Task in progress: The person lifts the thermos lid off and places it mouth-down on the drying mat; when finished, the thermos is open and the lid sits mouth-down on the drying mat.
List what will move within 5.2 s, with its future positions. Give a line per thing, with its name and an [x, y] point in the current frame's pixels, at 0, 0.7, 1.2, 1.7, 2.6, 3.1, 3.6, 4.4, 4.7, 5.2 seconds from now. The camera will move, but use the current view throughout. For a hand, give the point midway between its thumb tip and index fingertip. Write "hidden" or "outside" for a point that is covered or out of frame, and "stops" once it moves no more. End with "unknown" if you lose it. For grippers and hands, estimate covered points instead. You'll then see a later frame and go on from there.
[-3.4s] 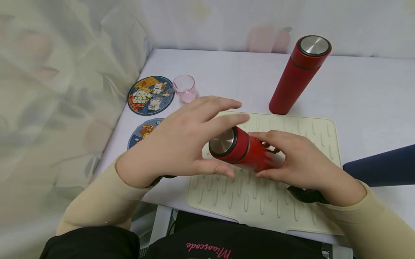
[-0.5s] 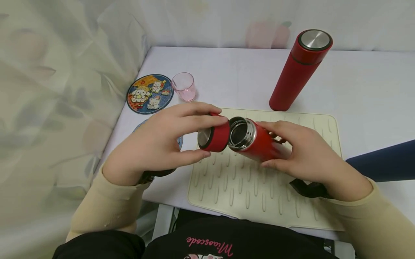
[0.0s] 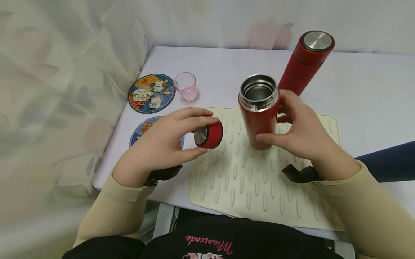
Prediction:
glossy red thermos body: [260, 117] [237, 78] [234, 77] [231, 75] [235, 75] [241, 74] stops
red thermos lid with steel top: [208, 133] [204, 131] [206, 125] [210, 121] [220, 123] [222, 124] stops
matte red thermos body: [298, 78] [298, 78] [298, 78] [298, 78] [298, 78] [298, 78] [298, 78] [294, 84] [295, 85] [290, 95]
red thermos lid with steel top: [315, 47] [315, 47] [315, 47] [315, 47] [315, 47] [315, 47] [315, 47] [315, 47] [316, 49] [304, 59]
left hand: [207, 136] [207, 134] [210, 127] [214, 121] [220, 121] [219, 122] [219, 131] [235, 153] [239, 154] [251, 106]
right hand: [257, 115] [241, 77] [237, 75] [234, 75] [233, 77] [239, 83] [260, 103] [294, 76] [295, 77] [287, 89]

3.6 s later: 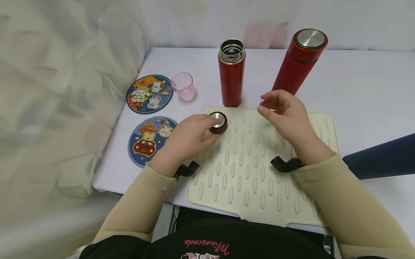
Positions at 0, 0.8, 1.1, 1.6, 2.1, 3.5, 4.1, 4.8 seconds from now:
matte red thermos body: [292, 78] [289, 82] [290, 83] [283, 93] [273, 118] [260, 149] stops
red thermos lid with steel top: [309, 45] [309, 45] [310, 47] [298, 57] [271, 80] [231, 134] [231, 132] [226, 134]
left hand: [216, 130] [232, 151] [236, 152] [246, 104] [261, 82] [233, 139] [238, 134] [227, 136]
right hand: [256, 101] [290, 74] [290, 75] [282, 87] [270, 110] [252, 152] stops

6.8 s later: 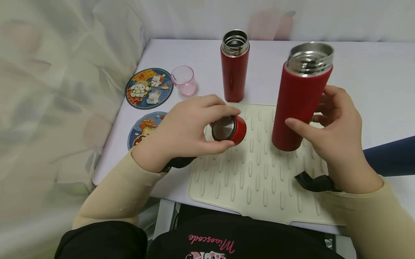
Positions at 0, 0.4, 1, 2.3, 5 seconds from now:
matte red thermos body: [298, 101] [306, 68] [307, 69] [309, 69] [310, 71]
red thermos lid with steel top: [229, 129] [240, 138] [255, 140] [263, 138] [263, 139]
left hand: [231, 128] [243, 139] [255, 144] [263, 141] [243, 155]
right hand: [296, 102] [300, 69] [302, 69] [309, 71] unknown

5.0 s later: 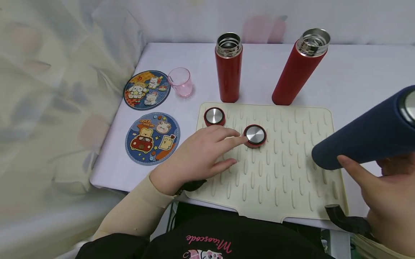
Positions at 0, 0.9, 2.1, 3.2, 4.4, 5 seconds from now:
navy blue thermos body: hidden [278, 161] [271, 160] [269, 158] [264, 157] [341, 138]
navy blue thermos lid with steel top: hidden [253, 142] [235, 149] [231, 142] [217, 135] [212, 138]
left hand: [237, 151] [246, 151] [237, 158] [228, 142] [223, 135] [217, 138]

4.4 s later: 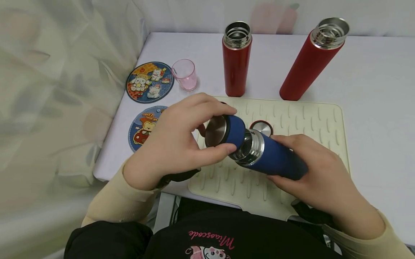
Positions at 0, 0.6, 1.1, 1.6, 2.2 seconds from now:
navy blue thermos body: [272, 155] [355, 137] hidden hidden [386, 151]
navy blue thermos lid with steel top: [225, 133] [219, 136] [224, 148] [226, 151] [227, 153]
left hand: [231, 133] [224, 135] [225, 149] [228, 151] [229, 152]
right hand: [268, 159] [341, 141] unknown

